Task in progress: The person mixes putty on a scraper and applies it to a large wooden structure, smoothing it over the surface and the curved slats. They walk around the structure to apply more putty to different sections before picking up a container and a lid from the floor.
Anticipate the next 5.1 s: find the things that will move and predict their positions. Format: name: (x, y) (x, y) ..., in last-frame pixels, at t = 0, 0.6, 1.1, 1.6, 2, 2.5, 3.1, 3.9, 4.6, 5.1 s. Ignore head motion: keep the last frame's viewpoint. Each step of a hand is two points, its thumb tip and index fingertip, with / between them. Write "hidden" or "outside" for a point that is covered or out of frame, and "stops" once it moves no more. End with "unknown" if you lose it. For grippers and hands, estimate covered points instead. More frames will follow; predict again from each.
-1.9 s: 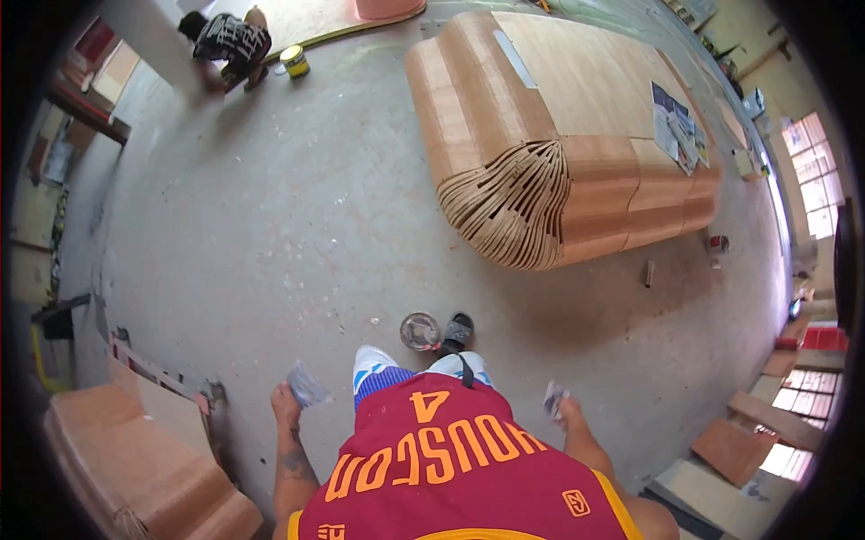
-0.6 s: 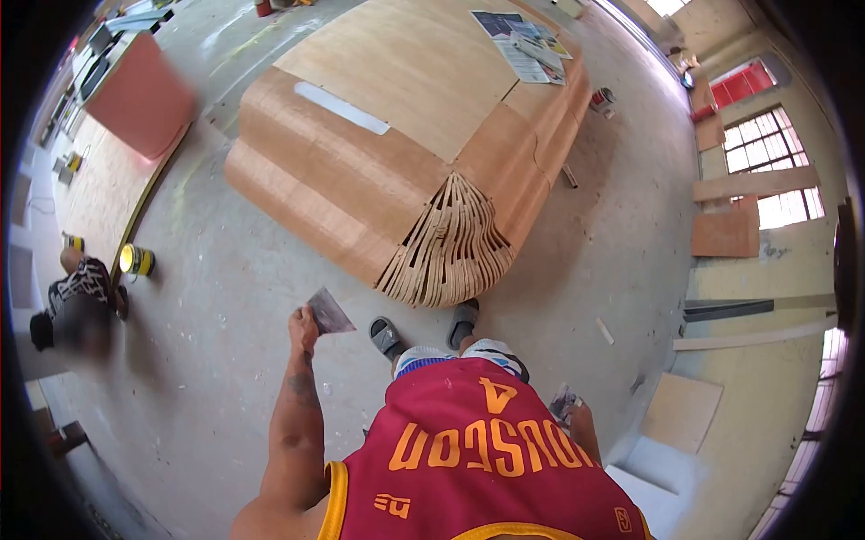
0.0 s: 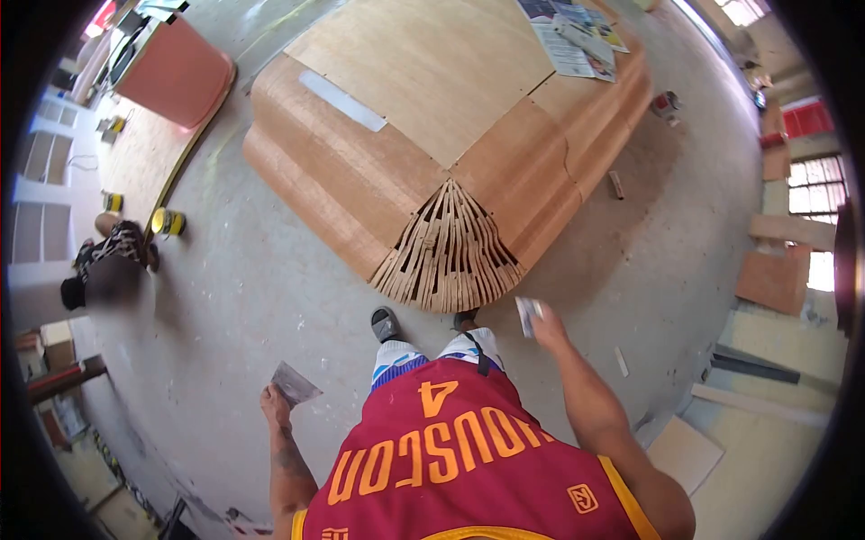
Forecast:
wide metal scraper blade: (295, 385) (397, 462) (364, 437) (351, 394) (366, 336) (382, 245) (398, 162) stops
small scraper with wooden handle: (528, 316) (468, 189) (473, 183) (456, 187) (508, 171) (543, 249) stops
left hand: (269, 383)/(282, 386) (373, 465)/(384, 468) (343, 445)/(354, 449) (328, 401)/(336, 405) (342, 336)/(352, 337) (361, 246)/(370, 257) (367, 195)/(358, 195) (497, 313)/(486, 307) (553, 288)/(542, 272) (541, 260)/(535, 245)
right hand: (537, 317)/(535, 303) (435, 202)/(430, 193) (440, 205)/(436, 193) (448, 188)/(445, 180) (523, 160)/(521, 157) (564, 225)/(568, 219) (508, 456)/(505, 454) (603, 411)/(598, 410) (568, 362)/(573, 361) (542, 369)/(546, 368)

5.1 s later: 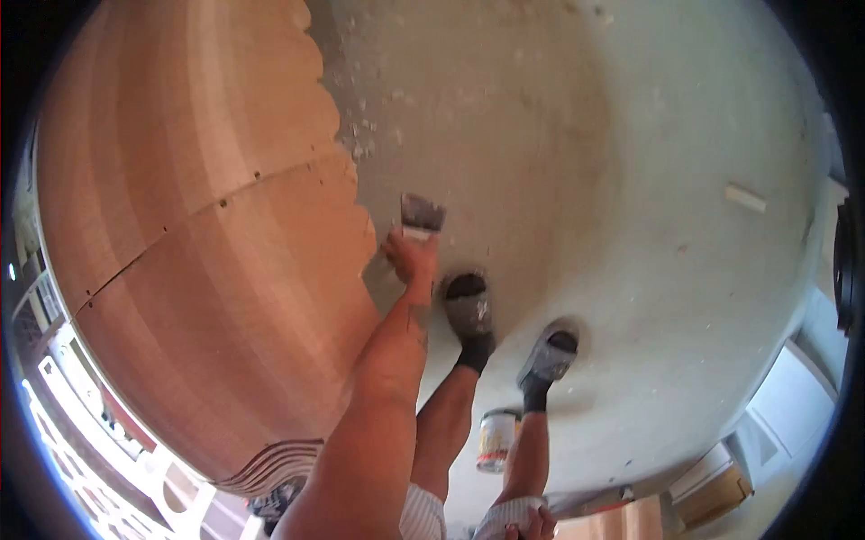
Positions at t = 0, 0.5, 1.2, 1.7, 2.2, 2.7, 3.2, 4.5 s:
small scraper with wooden handle: (420, 217) (465, 304) (147, 435) (153, 431) stops
left hand: (433, 240)/(395, 232) (446, 358)/(425, 339) (154, 471)/(162, 468) unknown
right hand: (512, 526)/(532, 508) outside/(567, 517) unknown

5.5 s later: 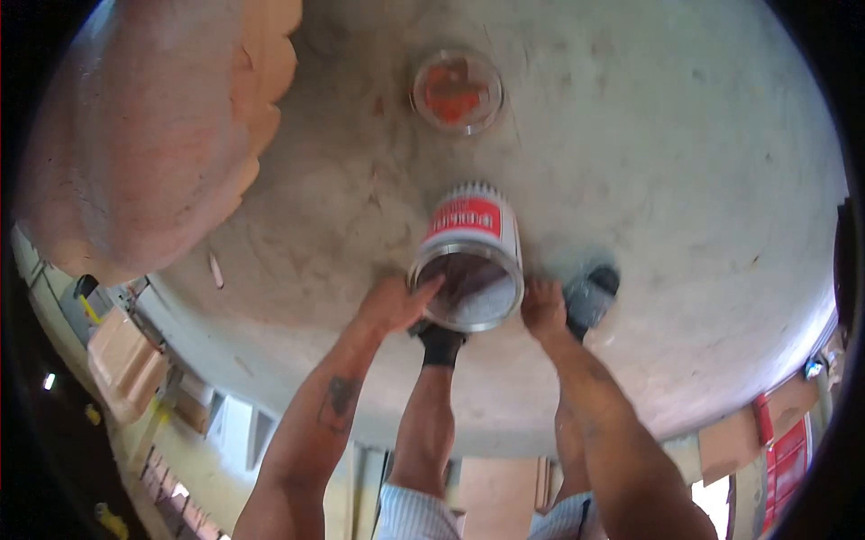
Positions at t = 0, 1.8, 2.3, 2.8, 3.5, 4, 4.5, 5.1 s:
open putty can with red and white label: (469, 256) (387, 348) hidden hidden hidden (164, 442) (127, 402) (102, 324)
round metal lid with red smears: (457, 92) (754, 408) outside (142, 481) (62, 376) (65, 360) (64, 306) (59, 316)
white hardener tube: hidden (804, 382) outside (94, 453) (51, 372) (51, 348) (55, 292) (53, 316)
left hand: (440, 282)/(421, 290) (364, 394)/(373, 396) unknown
right hand: (527, 299)/(525, 288) (783, 400)/(790, 394) unknown

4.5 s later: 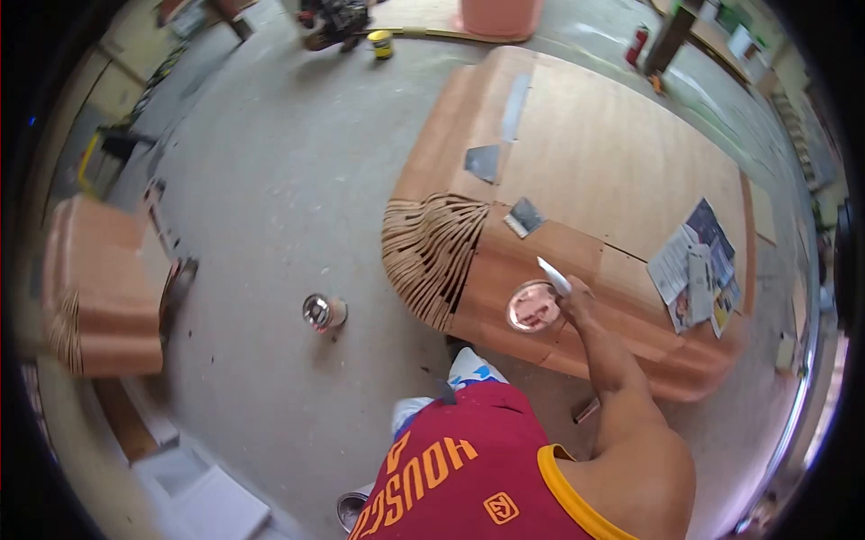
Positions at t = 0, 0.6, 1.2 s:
open putty can with red and white label: (355, 509) (269, 306) (265, 166)
round metal lid with red smears: (535, 306) (506, 299) (381, 359)
white hardener tube: (554, 277) (547, 291) (409, 383)
left hand: (386, 446)/(390, 446) (266, 315)/(269, 320) (253, 174)/(257, 177)
right hand: (560, 296)/(565, 286) (531, 302)/(547, 300) (381, 386)/(395, 395)

